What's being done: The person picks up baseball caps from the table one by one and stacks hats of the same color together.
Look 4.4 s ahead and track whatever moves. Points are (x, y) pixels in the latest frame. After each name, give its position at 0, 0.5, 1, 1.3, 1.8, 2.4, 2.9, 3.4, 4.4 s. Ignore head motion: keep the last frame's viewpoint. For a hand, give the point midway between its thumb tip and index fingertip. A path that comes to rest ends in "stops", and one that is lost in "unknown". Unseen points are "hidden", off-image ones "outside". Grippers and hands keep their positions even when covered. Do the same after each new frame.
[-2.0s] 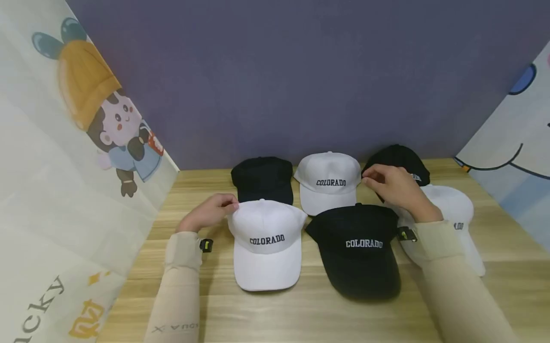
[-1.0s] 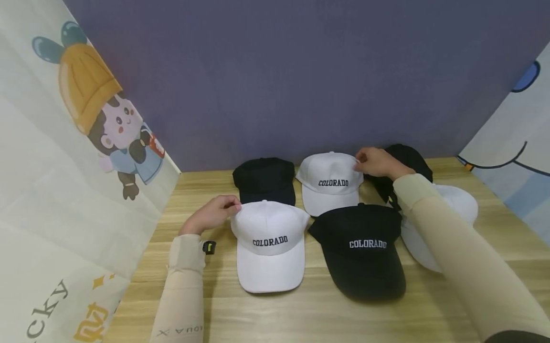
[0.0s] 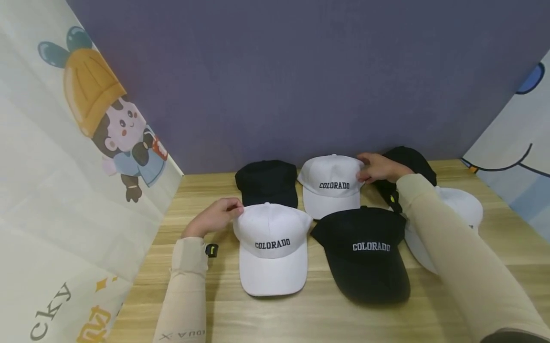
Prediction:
white COLORADO baseball cap: (332, 185) (333, 186) (331, 185) (332, 184) (335, 182) (335, 180) (335, 175) (335, 170) (334, 165)
right hand: (360, 167) (362, 172) (362, 170) (362, 169) (366, 168) (364, 165) (362, 163) (363, 158) (371, 160)

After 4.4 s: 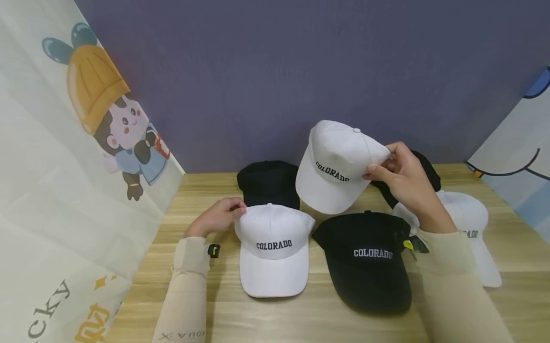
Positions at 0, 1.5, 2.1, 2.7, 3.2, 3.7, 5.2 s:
white COLORADO baseball cap: (338, 167) (303, 201) (291, 226) (284, 233) (279, 238) (274, 242) (271, 249)
left hand: (247, 213) (247, 212) (247, 210) (243, 201) (243, 195) (241, 199) (250, 215)
right hand: (376, 162) (347, 184) (332, 201) (321, 207) (314, 212) (306, 213) (302, 217)

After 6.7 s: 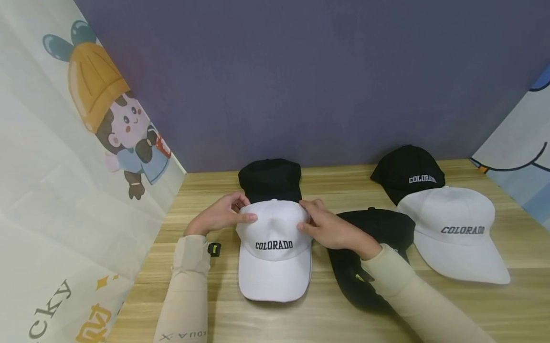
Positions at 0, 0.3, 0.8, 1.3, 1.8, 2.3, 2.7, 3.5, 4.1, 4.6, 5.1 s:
right hand: (302, 214) (299, 217) (298, 219) (304, 226) (315, 223) (344, 205) (367, 190) (420, 169) (437, 175) (450, 179) (453, 187)

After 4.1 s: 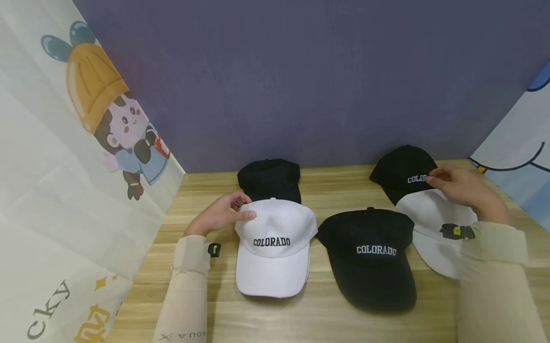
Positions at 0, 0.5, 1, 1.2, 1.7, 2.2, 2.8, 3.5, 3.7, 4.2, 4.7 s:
white COLORADO baseball cap: (443, 229) (443, 229) (443, 229) (444, 233) (442, 234) (440, 232) (436, 232) (434, 226) (433, 225) (430, 221) (429, 210)
right hand: (435, 174) (449, 179) (452, 186) (453, 188) (457, 183) (462, 179) (459, 175) (460, 174) (462, 175) (466, 167) (471, 166)

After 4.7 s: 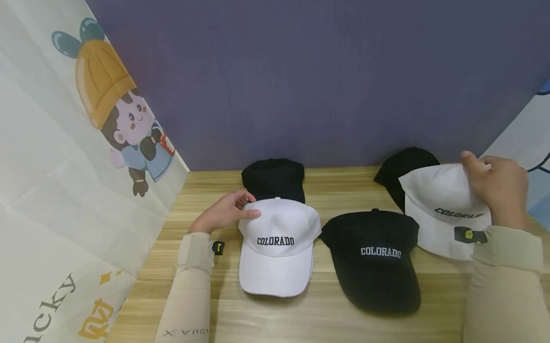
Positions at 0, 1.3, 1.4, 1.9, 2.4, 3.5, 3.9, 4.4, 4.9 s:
white COLORADO baseball cap: (447, 209) (433, 176) (431, 174) (418, 161) (409, 156) (384, 157) (368, 168) (360, 171) (350, 180)
right hand: (480, 169) (477, 147) (476, 146) (469, 136) (467, 132) (439, 132) (424, 137) (414, 142) (401, 151)

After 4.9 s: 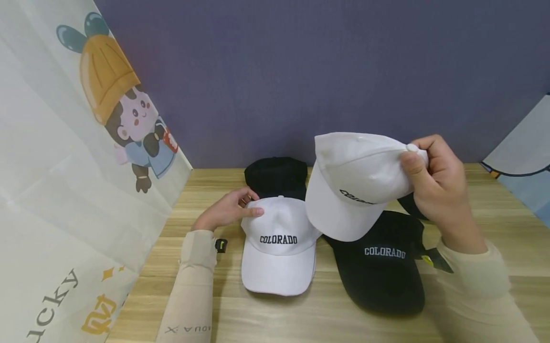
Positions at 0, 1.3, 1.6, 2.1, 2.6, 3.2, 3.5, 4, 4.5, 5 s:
white COLORADO baseball cap: (356, 183) (335, 199) (329, 203) (316, 215) (304, 225) (292, 234) (289, 235) (284, 240) (283, 243) (285, 236)
right hand: (409, 155) (372, 171) (364, 174) (349, 185) (332, 195) (319, 201) (317, 200) (311, 202) (304, 200) (305, 192)

